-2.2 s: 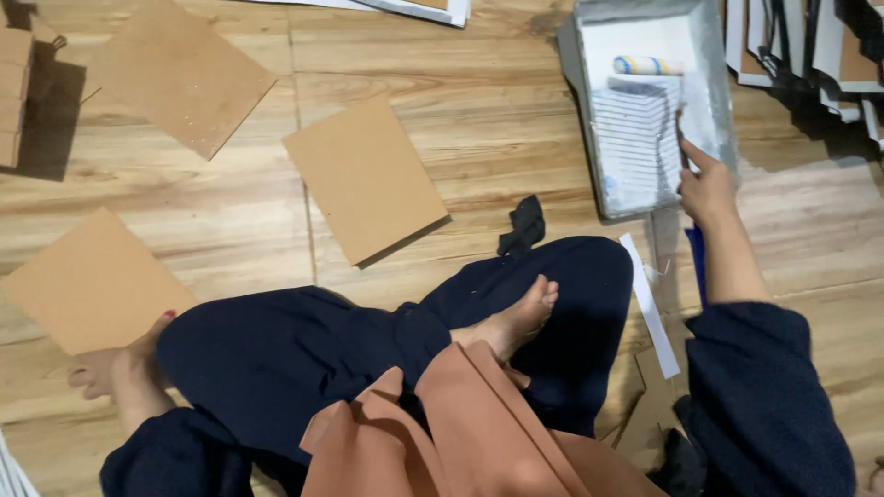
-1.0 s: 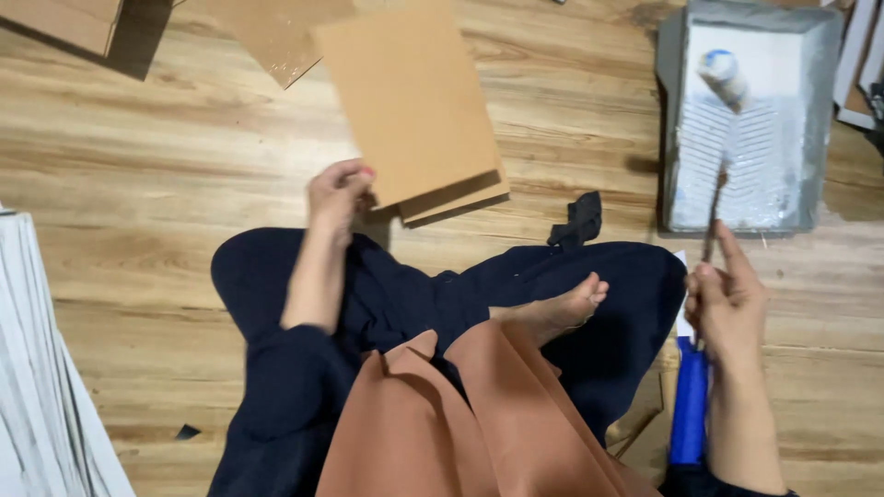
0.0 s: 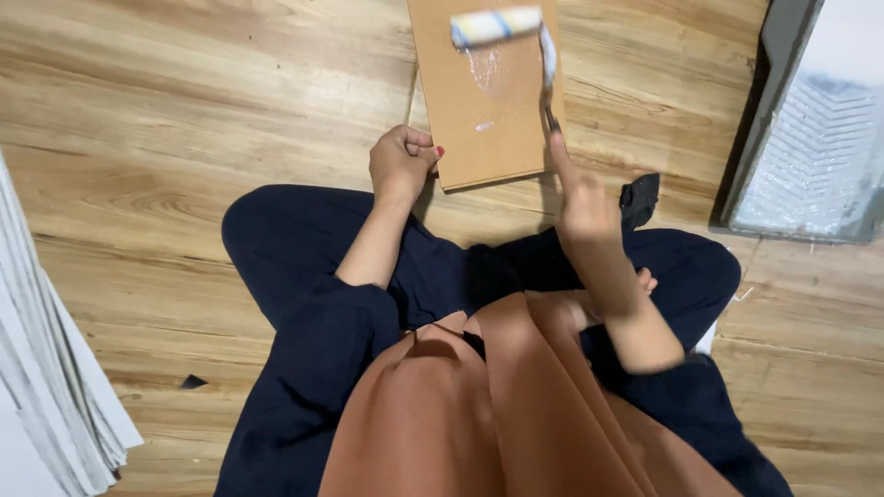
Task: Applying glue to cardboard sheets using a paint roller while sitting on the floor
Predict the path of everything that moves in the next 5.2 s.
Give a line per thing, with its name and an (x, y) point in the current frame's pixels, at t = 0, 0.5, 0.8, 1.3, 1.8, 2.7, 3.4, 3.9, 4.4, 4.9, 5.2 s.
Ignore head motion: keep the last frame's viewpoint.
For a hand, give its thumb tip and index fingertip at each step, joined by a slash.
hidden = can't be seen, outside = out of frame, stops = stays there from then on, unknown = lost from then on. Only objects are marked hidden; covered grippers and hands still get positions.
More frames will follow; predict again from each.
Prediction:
small paint roller with blue handle: (496, 26) (459, 20) (471, 87) (452, 14) outside (550, 157) (541, 127) (524, 170) (502, 160) (483, 177) (425, 61)
brown cardboard sheet: (486, 83) (495, 90) (493, 89) (488, 79) (493, 85) (499, 97) (514, 117) (512, 119) (514, 109) stops
left hand: (436, 154)/(430, 148) (438, 153)/(433, 146) (442, 153)/(436, 149) (438, 151)/(433, 148) (435, 149)/(430, 151) (432, 150)/(427, 150) (431, 145)/(430, 148) (433, 152)/(434, 145) (376, 94)/(428, 107) (340, 92)/(407, 95) (302, 113)/(368, 94)
right hand: (580, 183)/(547, 140) (568, 174)/(538, 116) (572, 246)/(543, 187) (559, 182)/(529, 116) (601, 140)/(582, 86) (643, 306)/(617, 256) (631, 291)/(609, 224) (627, 313)/(608, 259) (613, 296)/(591, 248) (593, 297)/(581, 252) (533, 198)/(519, 141)

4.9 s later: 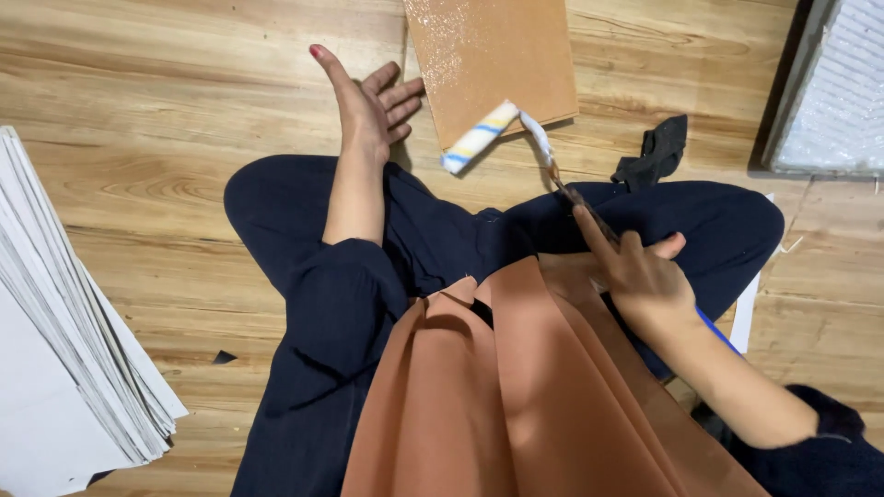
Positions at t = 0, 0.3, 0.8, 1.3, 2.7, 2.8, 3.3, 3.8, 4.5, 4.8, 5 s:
small paint roller with blue handle: (479, 137) (406, 18) (520, 111) outside outside outside outside outside outside (567, 93) outside
brown cardboard sheet: (492, 55) (492, 55) (492, 55) (481, 44) outside stops
left hand: (318, 60)/(397, 60) (285, 87)/(358, 65) (398, 84)/(422, 82) (423, 102)/(418, 92) (494, 177)/(446, 91) (491, 163)/(434, 71) (502, 134)/(447, 42) (468, 117)/(442, 47) (458, 117)/(446, 101) (454, 120)/(447, 105) (452, 126)/(446, 107)
right hand: (607, 255)/(588, 206) (536, 155)/(513, 94) (647, 275)/(620, 214) (574, 126)/(553, 67) (877, 142)/outside outside (881, 150)/outside (875, 228)/outside (611, 101)/(602, 28) (674, 257)/(653, 187) (642, 129)/(610, 65)

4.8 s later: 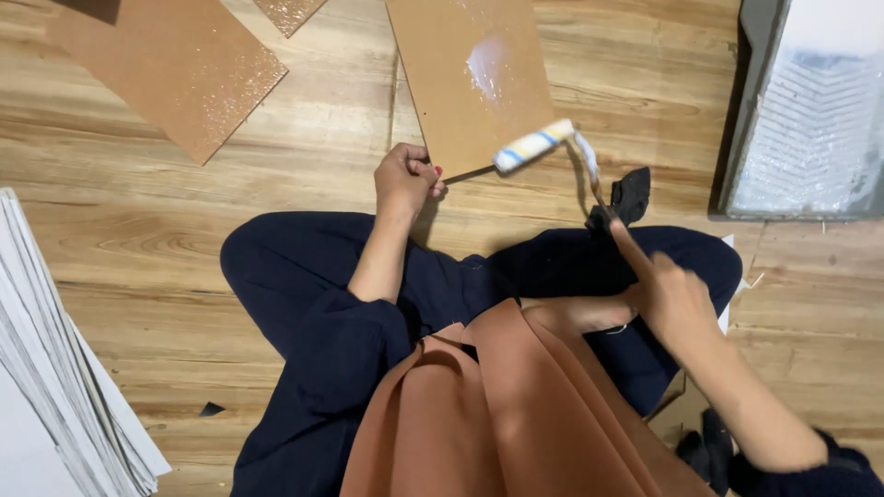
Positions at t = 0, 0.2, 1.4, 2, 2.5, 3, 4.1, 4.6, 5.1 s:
small paint roller with blue handle: (533, 146) (492, 40) (414, 16) (440, 76) (464, 162) (475, 178) (542, 171) (504, 33) outside
left hand: (433, 170)/(426, 156) (431, 175)/(425, 158) (433, 173)/(426, 169) (430, 173)/(431, 173) (338, 125)/(329, 122) (333, 121)/(340, 120) (374, 126)/(377, 116) (419, 149)/(420, 125) (422, 149)/(418, 121)
right hand: (638, 294)/(614, 230) (601, 178)/(568, 124) (530, 130)/(498, 91) (567, 190)/(522, 137) (605, 266)/(551, 223) (619, 283)/(566, 242) (648, 302)/(616, 255) (601, 179)/(575, 120) (558, 97)/(543, 43)

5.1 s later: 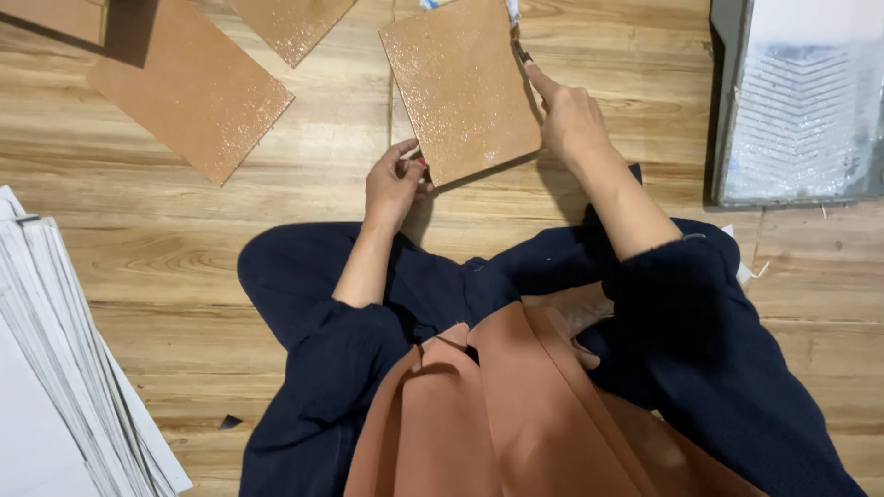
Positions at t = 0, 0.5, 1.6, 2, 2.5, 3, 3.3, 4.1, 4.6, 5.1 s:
small paint roller with blue handle: (439, 3) (538, 34) (529, 121) (530, 119) (526, 116) (530, 115) (531, 118) (513, 85) (680, 17) (856, 17)
brown cardboard sheet: (463, 88) (464, 94) (472, 89) (472, 90) (469, 87) (470, 86) (468, 88) (148, 244) (157, 249) (157, 249)
left hand: (420, 168)/(415, 141) (415, 166)/(416, 147) (424, 143)/(424, 151) (448, 142)/(433, 148) (448, 141)/(430, 147) (444, 146)/(430, 148) (430, 153)/(428, 149) (150, 325)/(145, 318) (186, 249)/(152, 236) (451, 177)/(428, 145)
right hand: (548, 111)/(531, 62) (573, 120)/(553, 66) (634, 251)/(603, 202) (631, 250)/(601, 200) (629, 249)/(599, 197) (627, 251)/(599, 198) (623, 246)/(601, 203) (608, 239)/(593, 194) (742, 209)/(737, 155) (862, 164)/(867, 125)

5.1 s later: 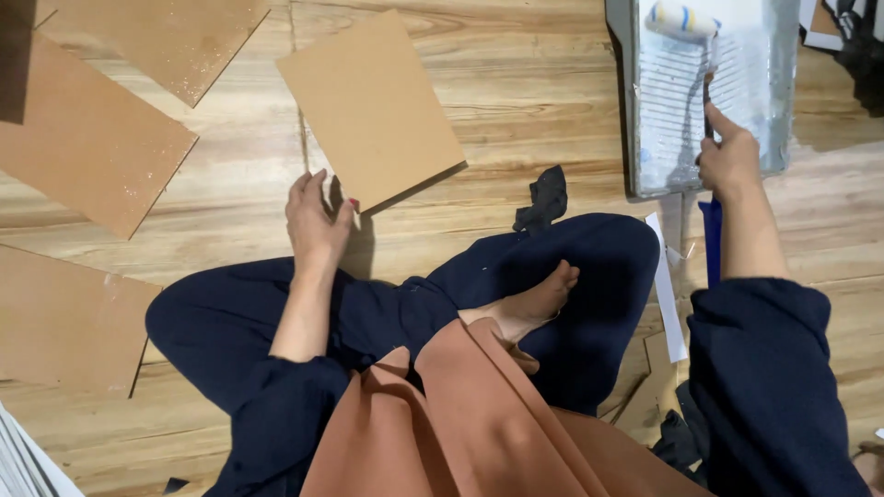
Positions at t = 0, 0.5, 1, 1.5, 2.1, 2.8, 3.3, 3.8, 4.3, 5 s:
small paint roller with blue handle: (682, 22) (669, 90) (417, 133) (324, 129) (315, 103) (339, 26) (355, 37) (425, 153) (433, 166) (343, 179)
brown cardboard sheet: (370, 110) (370, 110) (370, 110) (364, 117) (357, 119) (348, 121) (350, 120) (350, 121) (346, 124) (337, 126)
left hand: (349, 204)/(321, 175) (343, 199)/(318, 173) (355, 213)/(333, 192) (350, 215)/(340, 203) (350, 216)/(347, 219) (345, 217)/(338, 222) (350, 217)/(346, 218) (355, 216)/(346, 214) (350, 218)/(343, 220) (240, 196)/(229, 187)
right hand: (713, 147)/(711, 113) (719, 208)/(708, 177) (524, 221)/(511, 246) (447, 233)/(395, 201) (445, 203)/(395, 163) (469, 137)/(427, 97) (475, 150)/(441, 113) (547, 273)/(510, 216) (558, 275)/(516, 227) (483, 263)/(437, 231)

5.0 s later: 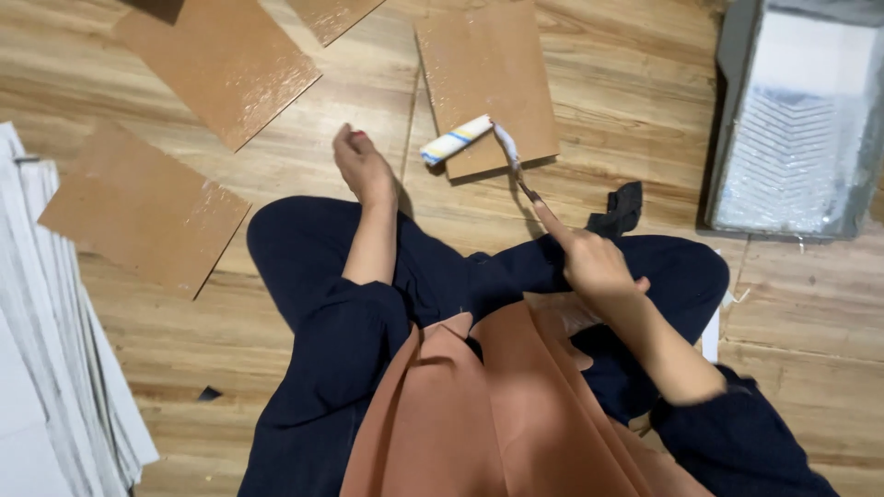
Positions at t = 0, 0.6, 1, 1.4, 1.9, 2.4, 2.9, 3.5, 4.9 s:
small paint roller with blue handle: (456, 141) (436, 73) (446, 42) (474, 153) (497, 162) (477, 15) (777, 76) (818, 132) hidden
brown cardboard sheet: (486, 90) (486, 90) (486, 90) (486, 90) (486, 90) (479, 78) (484, 76) (487, 77) (33, 53)
left hand: (357, 135)/(346, 125) (333, 131)/(333, 133) (346, 131)/(351, 130) (395, 122)/(420, 130) (403, 122)/(430, 132) (419, 125)/(425, 136) (423, 132)/(431, 140) (431, 133)/(427, 140) (44, 142)/(35, 131)
right hand: (572, 250)/(535, 209) (537, 187)/(507, 143) (544, 179)/(513, 129) (587, 268)/(551, 220) (617, 276)/(574, 228) (559, 140)/(535, 94) (734, 189)/(767, 127) (768, 211)/(795, 190) (613, 157)/(604, 155)

